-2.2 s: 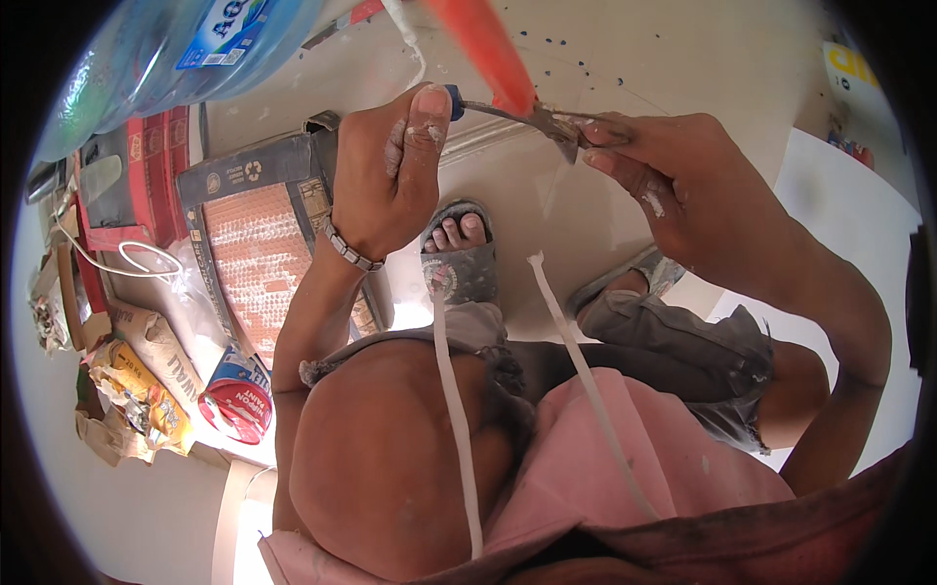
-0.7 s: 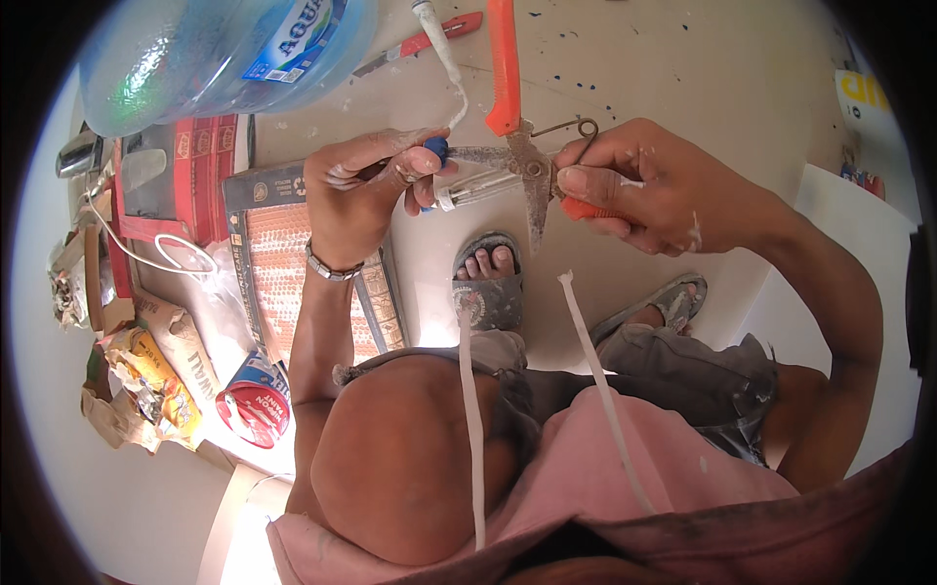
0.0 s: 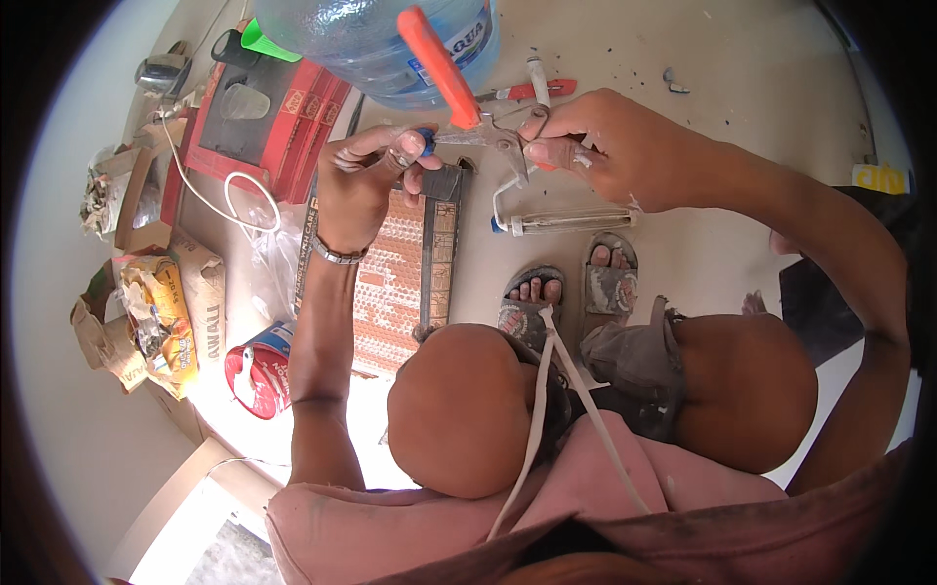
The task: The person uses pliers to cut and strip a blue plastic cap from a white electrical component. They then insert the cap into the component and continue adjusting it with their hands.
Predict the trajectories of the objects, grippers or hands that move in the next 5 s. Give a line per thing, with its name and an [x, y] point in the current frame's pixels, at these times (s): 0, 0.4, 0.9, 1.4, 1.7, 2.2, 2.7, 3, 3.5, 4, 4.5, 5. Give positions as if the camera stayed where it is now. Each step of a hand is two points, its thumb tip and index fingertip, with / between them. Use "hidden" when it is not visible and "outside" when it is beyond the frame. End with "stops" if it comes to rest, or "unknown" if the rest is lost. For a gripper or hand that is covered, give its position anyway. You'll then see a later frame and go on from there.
orange-handled cutting pliers: [495, 135] [422, 147] [446, 156] [421, 163] [416, 170] [419, 180] [517, 166] [508, 182] [483, 174] [462, 179] [478, 161] [620, 118]
blue plastic cap: [425, 142] [358, 168] [380, 147] [369, 167] [355, 164] [368, 178] [446, 153] [425, 185] [412, 171] [395, 176] [420, 156] [357, 187]
left hand: [418, 147]/[430, 140] [345, 168]/[358, 147] [374, 144]/[379, 136] [361, 158]/[371, 162] [349, 162]/[357, 154] [363, 173]/[372, 172] [414, 153]/[439, 136] [393, 181]/[424, 162] [383, 178]/[406, 164] [370, 186]/[383, 159] [422, 183]/[418, 145] [333, 205]/[351, 167]
right hand: [549, 172]/[535, 164] [483, 148]/[457, 145] [474, 176]/[466, 190] [447, 182]/[441, 175] [435, 187]/[438, 207] [442, 181]/[441, 198] [522, 176]/[527, 208] [510, 196]/[526, 202] [497, 188]/[496, 177] [482, 181]/[494, 217] [490, 171]/[503, 193] [614, 130]/[625, 142]

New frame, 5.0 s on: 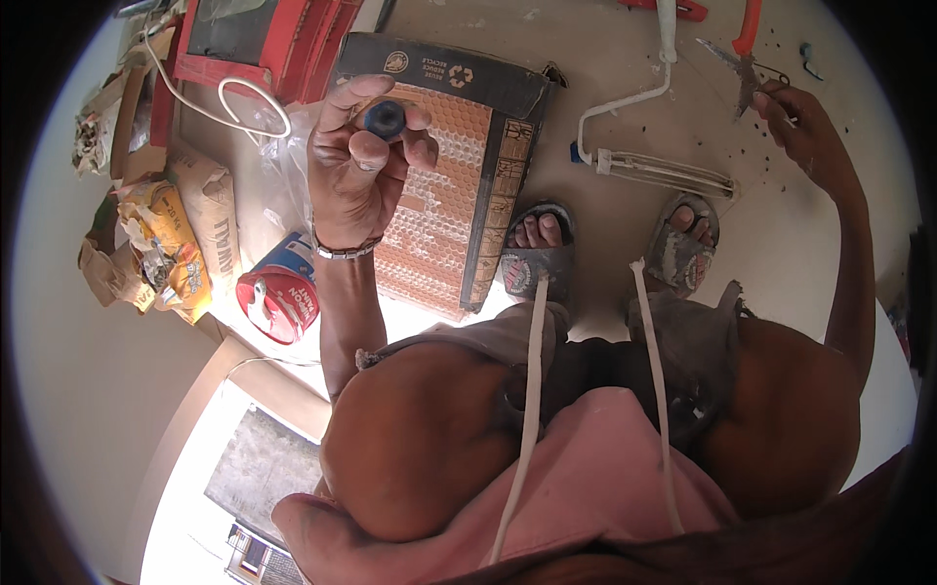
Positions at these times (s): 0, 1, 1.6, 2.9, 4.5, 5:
orange-handled cutting pliers: [747, 70] hidden [694, 90] stops
blue plastic cap: [385, 118] [655, 129] hidden [719, 139] [635, 229] [619, 179]
white paint roller frame: [644, 167] [644, 167] [657, 171] [652, 146] [642, 187] [636, 148]
left hand: [346, 152]/[374, 85] [632, 121]/[636, 109] [593, 176]/[615, 149] [611, 169]/[609, 132] [574, 204]/[561, 168] [590, 179]/[582, 163]
right hand: [747, 90]/[751, 104] [683, 145]/[671, 105] [755, 188]/[749, 191] [716, 169]/[719, 115] [627, 246]/[626, 184] [592, 175]/[608, 144]

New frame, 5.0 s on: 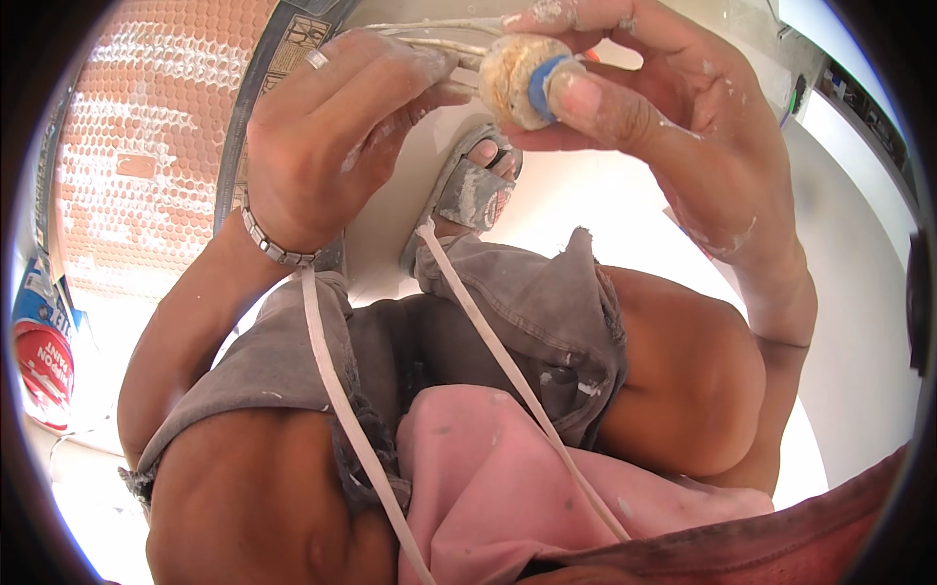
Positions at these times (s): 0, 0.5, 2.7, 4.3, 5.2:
blue plastic cap: [550, 88] [516, 40] [575, 78] [674, 23] [697, 51]
white paint roller frame: [476, 67] [459, 41] [486, 59] outside [526, 38]
left hand: [427, 93]/[440, 64] [431, 88]/[436, 46] [436, 75]/[484, 36] [488, 31]/outside [463, 57]/[493, 16]
right hand: [537, 67]/[519, 39] [527, 25]/[481, 20] [574, 121]/[592, 37] [702, 56]/outside [728, 79]/[681, 10]

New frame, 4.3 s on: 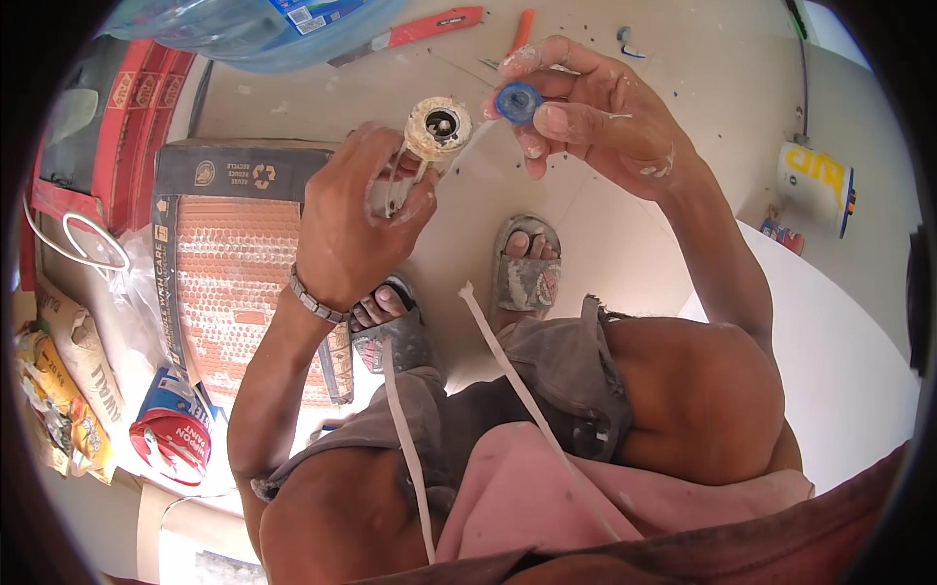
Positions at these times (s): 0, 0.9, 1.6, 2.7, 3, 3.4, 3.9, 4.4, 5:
blue plastic cap: [517, 102] [531, 125] [452, 186] [479, 209] [503, 223] [503, 220] [520, 219] [511, 238] [506, 197]
white paint roller frame: [426, 143] [454, 171] [394, 199] [467, 200] [498, 208] [499, 212] [513, 219] [500, 226] [506, 195]
left hand: [427, 180]/[412, 151] [422, 207]/[420, 171] [389, 220]/[378, 172] [504, 230]/[494, 159] [509, 249]/[519, 187] [505, 248]/[515, 188] [524, 243]/[513, 197] [502, 257]/[515, 203] [516, 214]/[498, 175]
right hand: [548, 118]/[500, 83] [562, 134]/[507, 90] [476, 214]/[466, 159] [516, 240]/[497, 205] [539, 244]/[506, 223] [539, 217]/[493, 212] [537, 243]/[529, 208] [551, 231]/[485, 224] [520, 221]/[505, 175]

